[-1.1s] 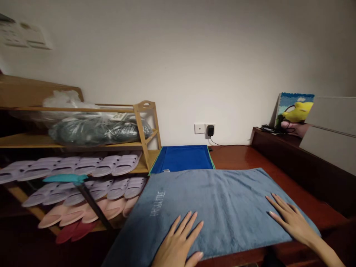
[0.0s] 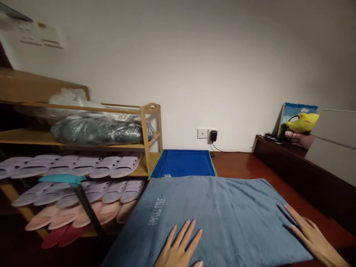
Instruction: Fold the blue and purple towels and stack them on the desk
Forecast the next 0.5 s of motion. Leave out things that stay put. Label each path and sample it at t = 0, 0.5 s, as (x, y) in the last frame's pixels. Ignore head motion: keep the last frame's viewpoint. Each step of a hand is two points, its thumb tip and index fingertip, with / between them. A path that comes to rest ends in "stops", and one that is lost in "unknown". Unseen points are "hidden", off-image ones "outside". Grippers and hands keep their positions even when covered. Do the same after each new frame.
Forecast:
right hand: (292, 231)/(285, 210) (255, 183)/(255, 178)

